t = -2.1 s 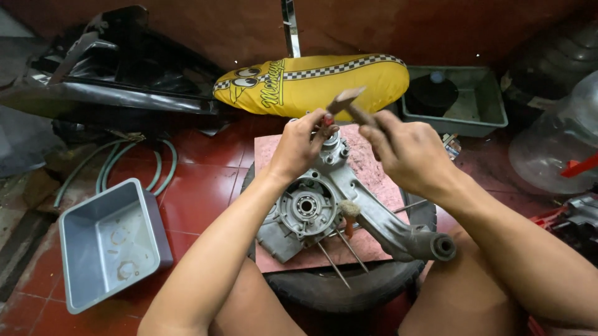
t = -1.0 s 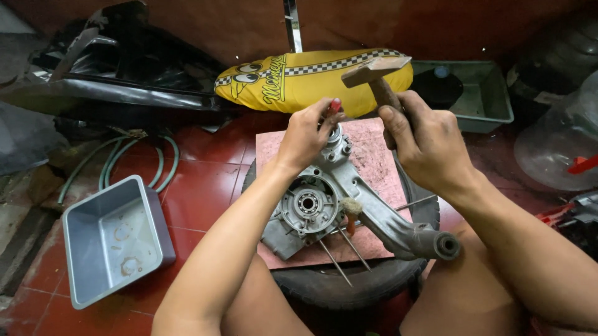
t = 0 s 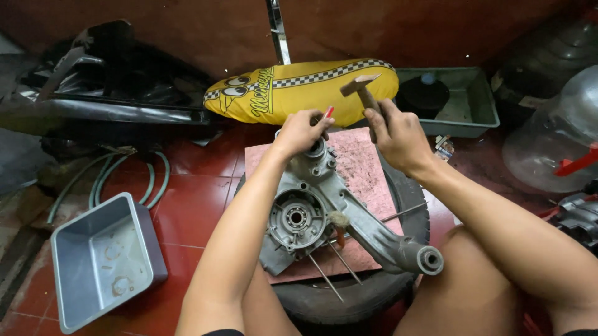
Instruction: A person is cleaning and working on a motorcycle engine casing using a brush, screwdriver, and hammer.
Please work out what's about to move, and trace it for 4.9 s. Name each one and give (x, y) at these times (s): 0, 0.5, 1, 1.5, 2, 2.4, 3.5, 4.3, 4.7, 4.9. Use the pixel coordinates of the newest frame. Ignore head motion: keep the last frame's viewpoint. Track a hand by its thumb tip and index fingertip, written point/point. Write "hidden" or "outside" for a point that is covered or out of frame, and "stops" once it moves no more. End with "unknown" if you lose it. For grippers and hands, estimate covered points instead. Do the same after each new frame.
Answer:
hammer with wooden handle: (367, 99) (353, 107) (352, 110) (355, 108) (356, 103) (363, 96) (367, 96) (390, 81) (386, 84) (383, 85)
red-handled screwdriver: (327, 115) (327, 113) (327, 114) (327, 113) (330, 110) (329, 112) (327, 116) (322, 104) (332, 118) (338, 127)
left hand: (330, 122)/(328, 127) (332, 117)/(327, 126) (331, 119)/(326, 125) (332, 114)/(326, 124) (333, 112)/(329, 122) (331, 117)/(327, 126) (332, 123)/(325, 135) (335, 112)/(331, 105) (338, 129)/(335, 124) (340, 137)/(336, 130)
right hand: (369, 110)/(373, 120) (355, 118)/(365, 117) (359, 121)/(366, 117) (356, 121)/(368, 119) (357, 118)/(369, 113) (366, 104)/(372, 102) (361, 110)/(366, 106) (381, 90)/(390, 99) (374, 95)/(387, 102) (374, 97)/(385, 103)

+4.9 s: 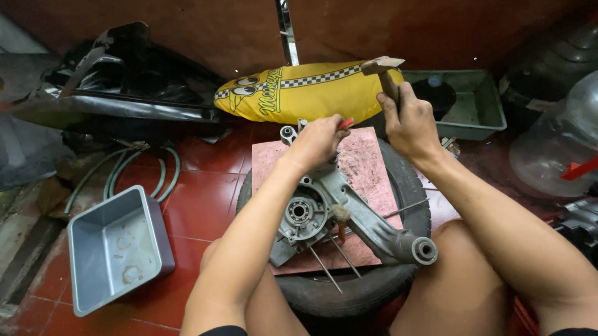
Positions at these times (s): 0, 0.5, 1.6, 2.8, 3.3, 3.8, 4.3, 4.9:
hammer with wooden handle: (388, 83) (390, 86) (376, 125) (396, 110) (412, 104) (367, 106) (376, 86) (356, 113)
red-handled screwdriver: (344, 125) (349, 127) (348, 125) (324, 118) (332, 121) (335, 122) (337, 126) (336, 120)
left hand: (345, 134)/(341, 128) (343, 136)/(336, 133) (341, 136)/(335, 130) (338, 127)/(328, 123) (341, 131)/(332, 122) (342, 132)/(334, 128) (341, 136)/(335, 131) (341, 130)/(336, 124)
right hand: (378, 95)/(389, 101) (380, 101)/(387, 103) (378, 138)/(391, 137) (379, 114)/(388, 110) (399, 99)/(379, 130) (356, 121)/(351, 108) (360, 89)/(358, 89) (353, 120)/(357, 115)

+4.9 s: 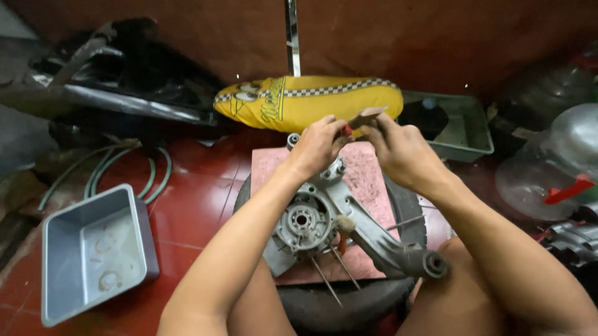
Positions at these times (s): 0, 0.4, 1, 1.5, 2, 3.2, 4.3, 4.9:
hammer with wooden handle: (371, 124) (369, 135) (395, 123) (402, 112) (353, 134) (347, 133) (398, 114) (358, 128)
red-handled screwdriver: (346, 131) (339, 128) (312, 131) (325, 140) (329, 138) (328, 137) (317, 132) (325, 137)
left hand: (350, 140)/(345, 134) (344, 137)/(337, 132) (326, 141)/(317, 141) (332, 151)/(327, 140) (330, 150)/(327, 141) (329, 147)/(324, 142) (330, 141)/(318, 136) (331, 146)/(324, 141)
right hand: (367, 130)/(371, 126) (366, 145)/(370, 145) (387, 128)/(394, 129) (385, 118)/(381, 127) (341, 145)/(348, 137) (341, 144)/(350, 143) (392, 116)/(382, 124) (351, 137)/(342, 114)

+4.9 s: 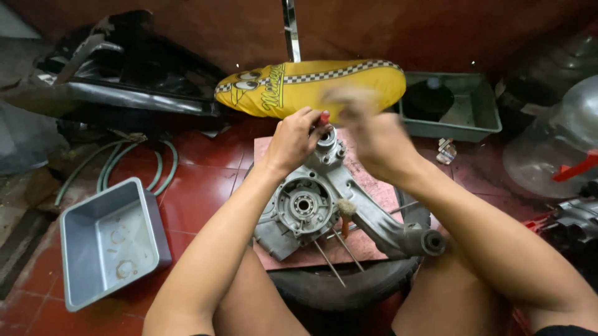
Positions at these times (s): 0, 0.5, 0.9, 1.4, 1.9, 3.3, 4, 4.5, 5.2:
hammer with wooden handle: (355, 107) (339, 122) (362, 96) (377, 98) (379, 100) (350, 126) (339, 135) (341, 137) (420, 153)
red-handled screwdriver: (323, 119) (319, 121) (324, 122) (318, 111) (334, 118) (309, 102) (285, 111) (287, 114) (299, 126)
left hand: (330, 129)/(323, 123) (328, 129)/(324, 122) (330, 133)/(325, 125) (333, 118)/(325, 119) (343, 125)/(335, 125) (322, 108)/(317, 109) (295, 115)/(284, 122) (296, 117)/(288, 123) (320, 122)/(298, 131)
right hand: (349, 118)/(338, 94) (334, 133)/(345, 136) (344, 111)/(339, 98) (369, 107)/(374, 122) (369, 109)/(377, 124) (350, 137)/(357, 136) (338, 145)/(346, 145) (339, 147)/(349, 143) (405, 171)/(404, 155)

